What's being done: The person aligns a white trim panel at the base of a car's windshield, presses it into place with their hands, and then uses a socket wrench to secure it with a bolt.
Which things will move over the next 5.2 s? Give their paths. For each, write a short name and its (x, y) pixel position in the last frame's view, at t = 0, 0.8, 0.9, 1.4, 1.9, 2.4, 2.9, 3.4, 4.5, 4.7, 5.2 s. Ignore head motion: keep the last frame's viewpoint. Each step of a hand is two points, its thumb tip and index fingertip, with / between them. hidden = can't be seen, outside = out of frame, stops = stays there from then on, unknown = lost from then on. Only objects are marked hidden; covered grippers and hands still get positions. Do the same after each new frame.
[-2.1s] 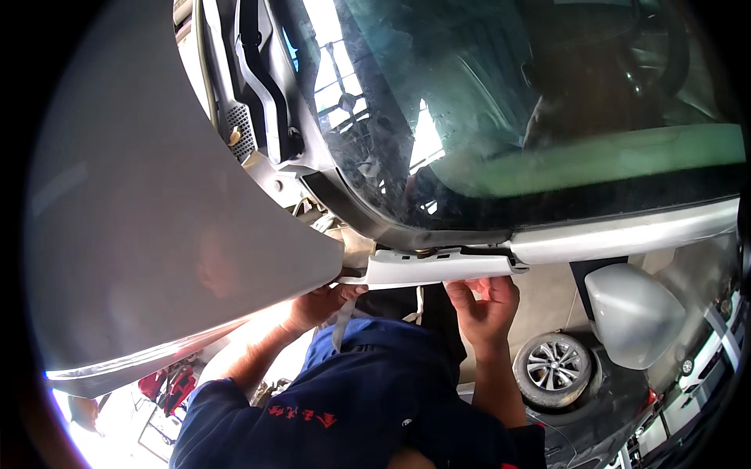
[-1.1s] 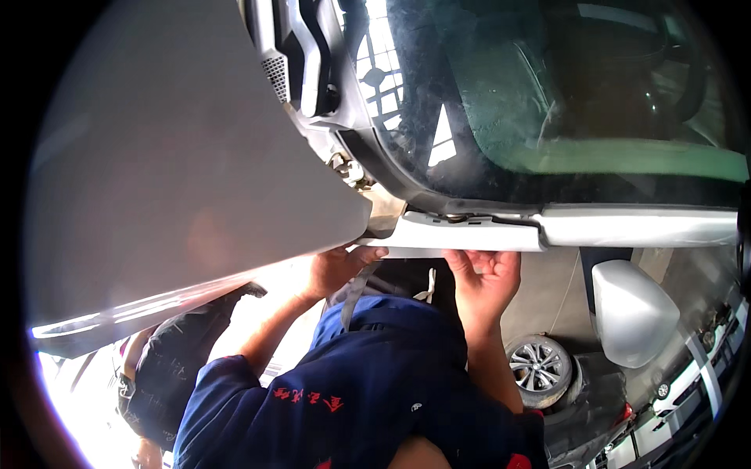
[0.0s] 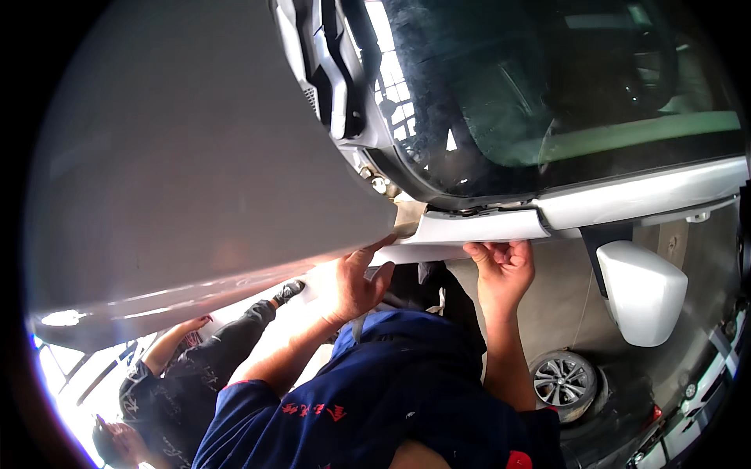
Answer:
white fender trim panel: (464, 229) (467, 239) (469, 238) (466, 241) (466, 248) (468, 248) (469, 252) (470, 250) (472, 250) (473, 252) (471, 242)
left hand: (389, 265)/(390, 228) (379, 296)/(387, 236) (381, 293)/(389, 236) (398, 266)/(400, 234) (403, 274)/(397, 250) (408, 260)/(386, 257) (407, 265)/(396, 260) (401, 268)/(394, 252) (409, 269)/(393, 262) (408, 269)/(390, 263) (414, 260)/(400, 254)
right hand: (466, 241)/(492, 221) (469, 245)/(495, 230) (469, 244)/(495, 228) (468, 247)/(493, 233) (469, 252)/(494, 232) (469, 254)/(498, 237) (467, 253)/(498, 237) (475, 252)/(502, 233) (475, 250)/(505, 253) stops

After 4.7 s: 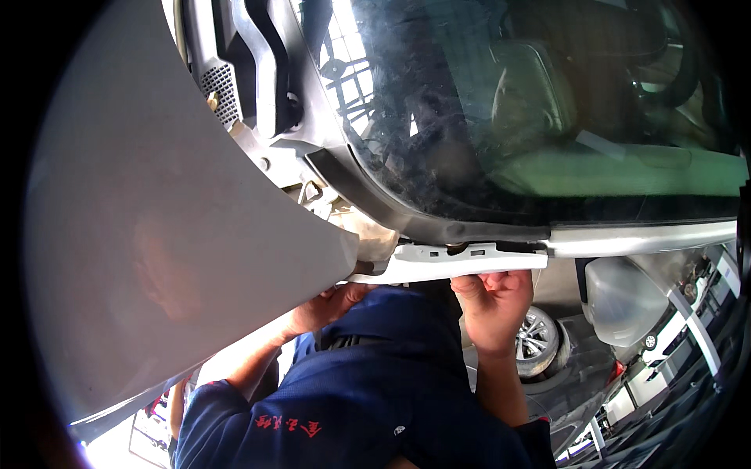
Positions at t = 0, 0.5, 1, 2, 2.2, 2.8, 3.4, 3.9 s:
white fender trim panel: (448, 267) (447, 260) (448, 258) (442, 259) (436, 254) (431, 258) (421, 266) (422, 268)
left hand: (371, 285)/(350, 277) (378, 279)/(361, 270) (377, 273)/(368, 262) (343, 292)/(334, 270) (335, 347)/(331, 331) (467, 219)/(455, 192) (459, 221)/(429, 205) (452, 220)/(436, 212)
right hand: (455, 271)/(488, 276) (459, 263)/(489, 274) (455, 267)/(479, 255) (460, 268)/(477, 238) (453, 261)/(470, 235) (451, 249)/(458, 232) (450, 257)/(466, 229) (455, 256)/(471, 236)

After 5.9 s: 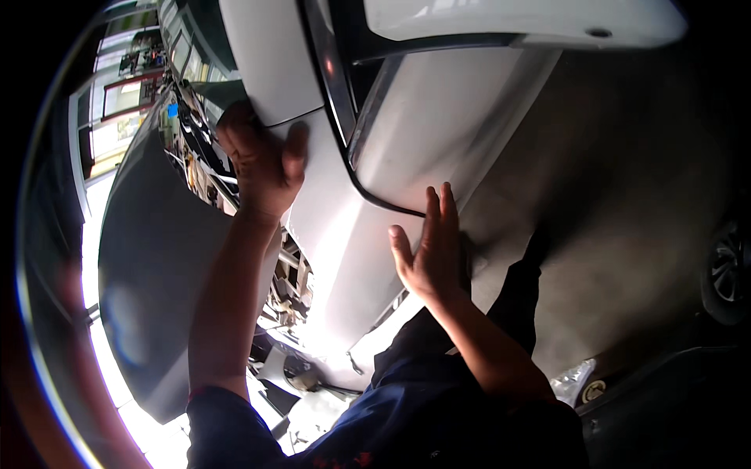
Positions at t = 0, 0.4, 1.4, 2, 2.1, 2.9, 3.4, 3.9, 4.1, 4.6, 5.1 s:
white fender trim panel: (334, 223) (337, 217) (311, 180) (313, 177) (314, 169) (370, 249) (367, 238) (318, 178) (318, 177) (324, 179) (334, 183)
left hand: (303, 128)/(255, 100) (282, 127)/(246, 97) (374, 230)/(343, 192) (375, 224)/(341, 187) (373, 224)/(341, 186) (376, 239)/(351, 197) (383, 232)/(350, 190) (373, 217)/(344, 186) (378, 224)/(358, 188) (367, 241)/(369, 234) (349, 257)/(317, 236)
right hand: (389, 220)/(435, 179) (405, 195)/(450, 160) (429, 200)/(462, 166) (392, 191)/(413, 157) (402, 186)/(425, 153) (428, 222)/(440, 223) (431, 236)/(439, 231) (345, 264)/(332, 262) (325, 275)/(311, 273) (333, 203)/(329, 198) (340, 194)/(339, 188)

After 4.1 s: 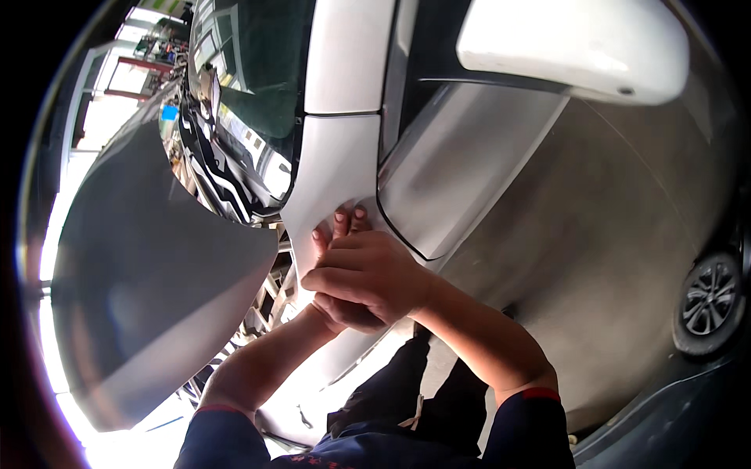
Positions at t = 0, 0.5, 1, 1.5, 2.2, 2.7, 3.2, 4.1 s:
white fender trim panel: (334, 188) (340, 190) (348, 198) (356, 206) (367, 209) (371, 205) (377, 203) (368, 212)
left hand: (377, 254)/(367, 211) (367, 267)/(373, 258) (341, 284)/(312, 254) (351, 274)/(326, 230) (365, 263)/(325, 219) (369, 267)/(327, 221) (373, 256)/(334, 226) (360, 246)/(313, 240)
right hand: (326, 290)/(312, 284) (355, 210)/(348, 207) (358, 206)/(356, 202) (361, 219)/(356, 214) (351, 265)/(343, 252) (357, 277)/(350, 268) (371, 286)/(360, 277) (349, 312)/(355, 301)

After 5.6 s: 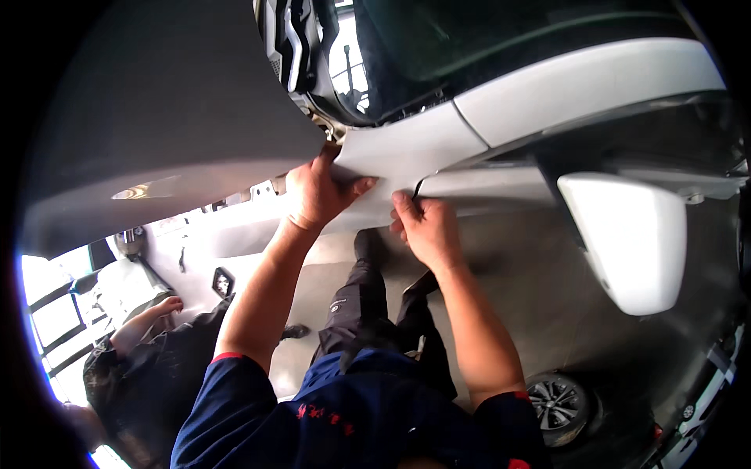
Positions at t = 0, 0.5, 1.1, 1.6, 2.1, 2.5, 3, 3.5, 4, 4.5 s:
white fender trim panel: (393, 156) (409, 179) (421, 198) (427, 214) (406, 184) (408, 186) (397, 175) (399, 176) (402, 177) (405, 179)
left hand: (371, 178)/(337, 143) (353, 216)/(335, 174) (395, 220)/(394, 227) (417, 219)/(421, 213) (422, 212)/(427, 200) (425, 219)/(432, 205) (425, 201)/(423, 196) (426, 210)/(420, 218) (430, 205)/(424, 217) (432, 207)/(426, 219)
right hand: (394, 191)/(396, 213) (412, 205)/(405, 227) (414, 213)/(412, 242) (433, 233)/(429, 243) (419, 163)/(405, 137) (420, 159)/(401, 135) (408, 112)/(412, 104) (408, 122)/(411, 111) (404, 123)/(409, 112) (404, 128)/(409, 115)

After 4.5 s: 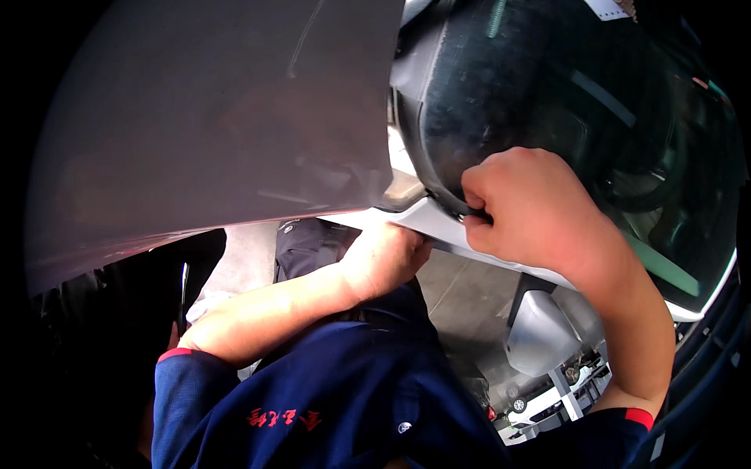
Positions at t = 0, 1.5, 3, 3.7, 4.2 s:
white fender trim panel: (432, 224) (328, 191) (313, 187) (296, 196) (303, 193)
left hand: (430, 243)/(416, 245) (177, 145)/(177, 126) (187, 182)/(219, 125) (191, 181)/(222, 125) (187, 186)/(221, 128)
right hand: (484, 216)/(495, 204) (435, 209)/(444, 228) unknown

